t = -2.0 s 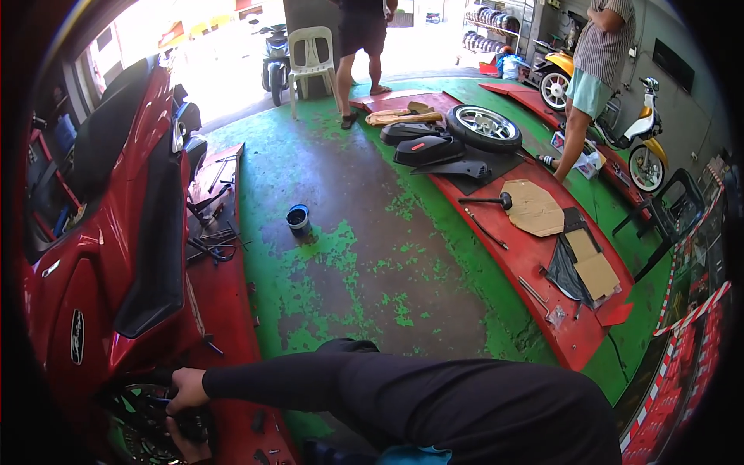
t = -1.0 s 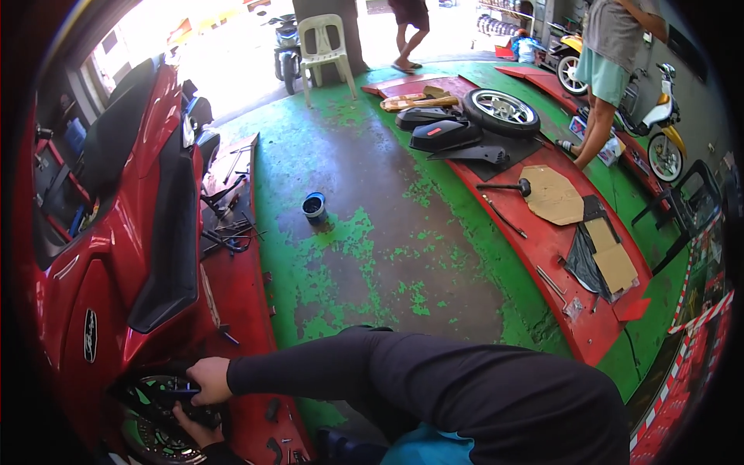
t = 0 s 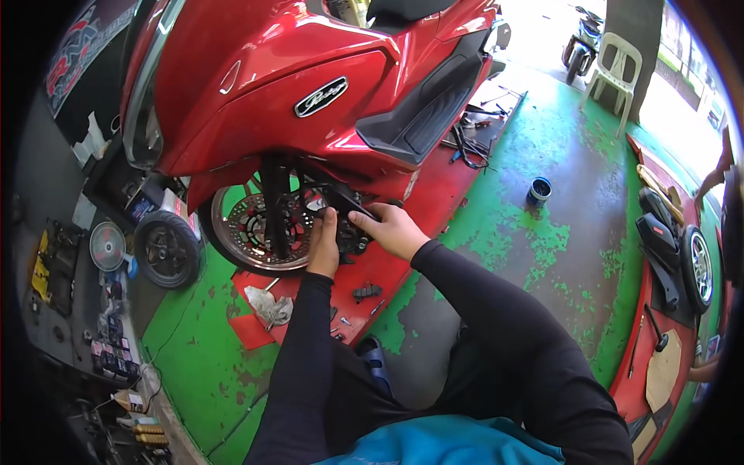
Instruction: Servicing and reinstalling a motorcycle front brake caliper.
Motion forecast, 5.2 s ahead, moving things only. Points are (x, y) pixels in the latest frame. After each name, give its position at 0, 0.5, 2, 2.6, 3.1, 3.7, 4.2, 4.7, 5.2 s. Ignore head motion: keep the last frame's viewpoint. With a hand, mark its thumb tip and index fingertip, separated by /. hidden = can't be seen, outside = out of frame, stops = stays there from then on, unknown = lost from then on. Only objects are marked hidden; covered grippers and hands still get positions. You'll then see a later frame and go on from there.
black brake caliper: (350, 236) (349, 236) (336, 241) (349, 235) stops
black caliper mounting bracket with pins: (348, 201) (348, 200) (342, 214) (360, 210) stops
left hand: (328, 212)/(333, 213) (330, 216)/(340, 204) (304, 211)/(340, 205) (327, 203)/(329, 202) stops
right hand: (352, 217)/(364, 224) (364, 194)/(360, 214) (393, 185)/(374, 213) (410, 180)/(395, 203) (403, 184)/(390, 210) unknown

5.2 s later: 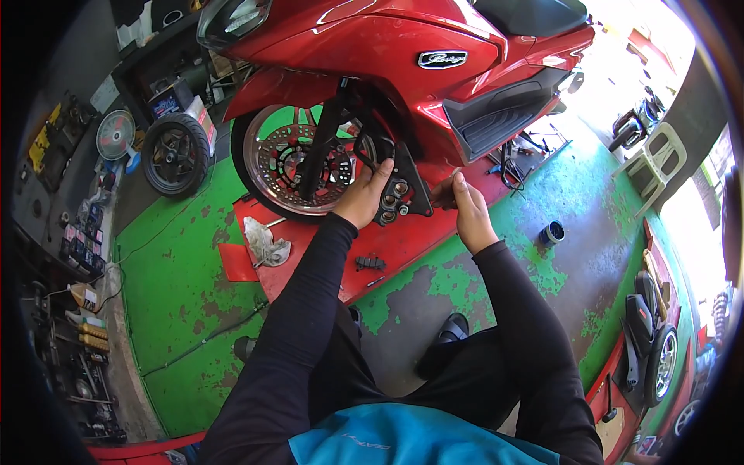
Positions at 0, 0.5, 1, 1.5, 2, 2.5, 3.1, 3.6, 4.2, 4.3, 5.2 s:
black brake caliper: (393, 199) (393, 199) (396, 199) (382, 207) (379, 208) (384, 210) (368, 201) (365, 190) (379, 193) stops
black caliper mounting bracket with pins: (412, 180) (411, 181) (405, 171) (392, 175) (385, 177) (399, 182) (501, 226) (509, 226) (490, 226) (490, 227) (444, 342)
left hand: (386, 164)/(375, 166) (377, 159)/(372, 161) (376, 168)/(374, 165) (362, 181)/(368, 173) (362, 184)/(363, 175) (368, 182)/(380, 183) (343, 176)/(358, 178) (336, 159)/(353, 166) (344, 169)/(346, 172) (376, 203)/(380, 192) (427, 333)/(436, 319)
right hand: (460, 174)/(436, 195) (459, 173)/(436, 196) (425, 178)/(426, 184) (379, 197)/(408, 197) (376, 195)/(401, 197) (403, 190)/(411, 209) (517, 197)/(500, 245) (527, 202)/(510, 246) (502, 205)/(493, 244) (501, 206)/(489, 244) (433, 332)/(444, 329)

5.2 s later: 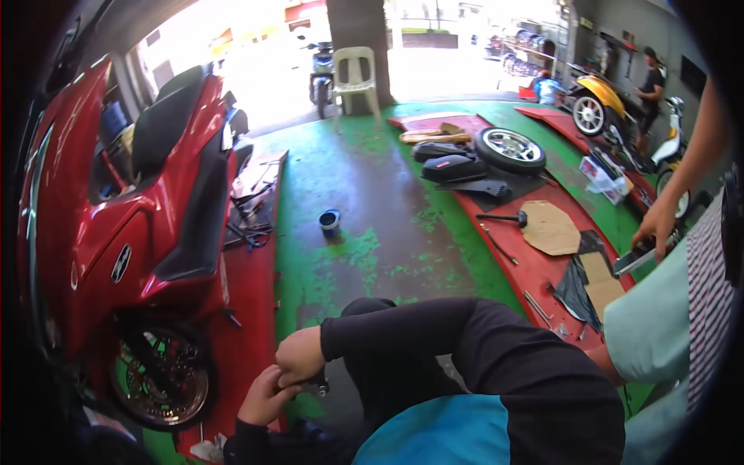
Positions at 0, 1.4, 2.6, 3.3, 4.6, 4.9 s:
black caliper mounting bracket with pins: (312, 379) (290, 374) (213, 362) (214, 376) (239, 350) (214, 372)
left hand: (298, 387)/(295, 374) (284, 384)/(280, 386) (213, 374)/(212, 363) (197, 370)/(218, 372) (239, 348)/(232, 339) (213, 370)/(207, 363)
right hand: (288, 385)/(299, 375) outside outside (241, 385)/(238, 368) (252, 354)/(225, 313) (226, 344)/(212, 309)

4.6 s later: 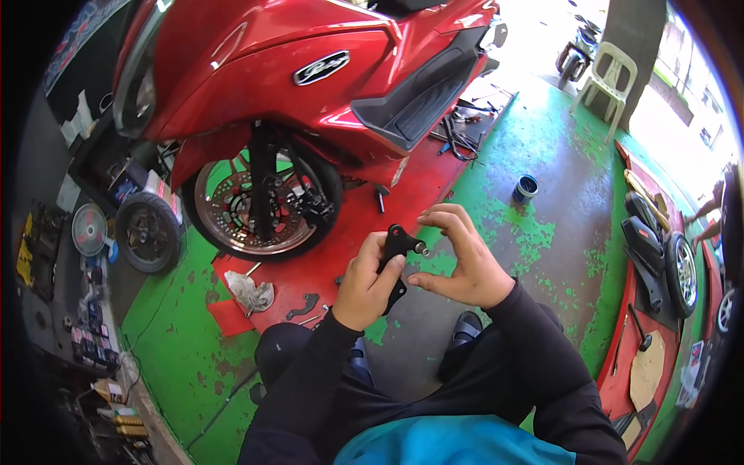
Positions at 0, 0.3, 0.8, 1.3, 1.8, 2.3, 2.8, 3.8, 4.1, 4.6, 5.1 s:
black caliper mounting bracket with pins: (395, 258) (348, 264) (173, 355) (154, 400) outside (146, 426) (160, 355) (165, 369) (166, 370) (160, 370) (148, 381)
black and orange impact driver: hidden hidden hidden (277, 392) (269, 395) (270, 392) (271, 391) (251, 402) (251, 402) (251, 402) (267, 395)
long hex bit socket: hidden (302, 337) (302, 337) (302, 337) (302, 337) (302, 337) (302, 337) (240, 363) (258, 382) (249, 376) (247, 377)
left hand: (398, 257)/(396, 240) (350, 262)/(348, 248) (160, 349)/(155, 331) (134, 395)/(125, 377) outside (127, 424)/(117, 407) (155, 351)/(154, 343) (166, 370)/(169, 364) (168, 374)/(170, 368) (162, 374)/(164, 366) (150, 378)/(155, 375)
right hand: (414, 280)/(426, 217) (402, 253)/(414, 200) (303, 276)/(301, 270) (313, 372)/(311, 359) (273, 406)/(279, 384) (281, 400)/(273, 377) (290, 375)/(295, 363) (237, 355)/(237, 347) (240, 369)/(238, 363) (257, 381)/(256, 369) (305, 361)/(299, 360)

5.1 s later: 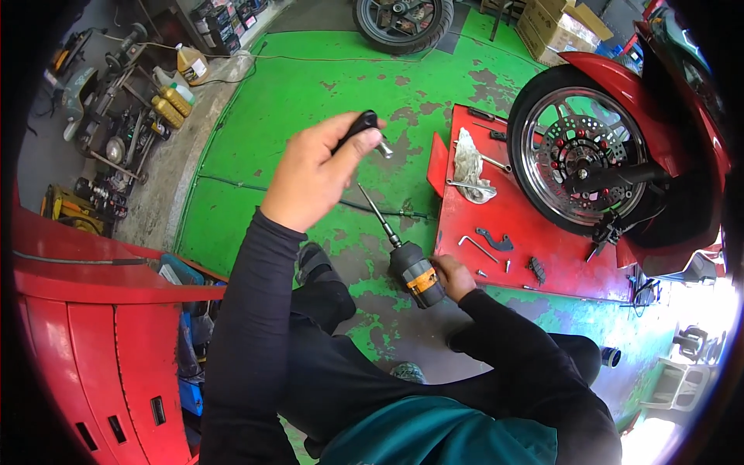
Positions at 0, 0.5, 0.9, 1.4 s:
black caliper mounting bracket with pins: (358, 130) (341, 149) (331, 152) (300, 140)
black and orange impact driver: (416, 276) (420, 275) (409, 270) (417, 258)
long hex bit socket: (379, 216) (376, 217) (365, 217) (367, 202)
left hand: (377, 136)/(375, 136) (357, 123)/(362, 129) (329, 105)/(345, 115) (281, 86)/(299, 103)
right hand: (439, 268)/(434, 261) (403, 300)/(406, 283) (404, 268)/(393, 260) (389, 274)/(388, 254)

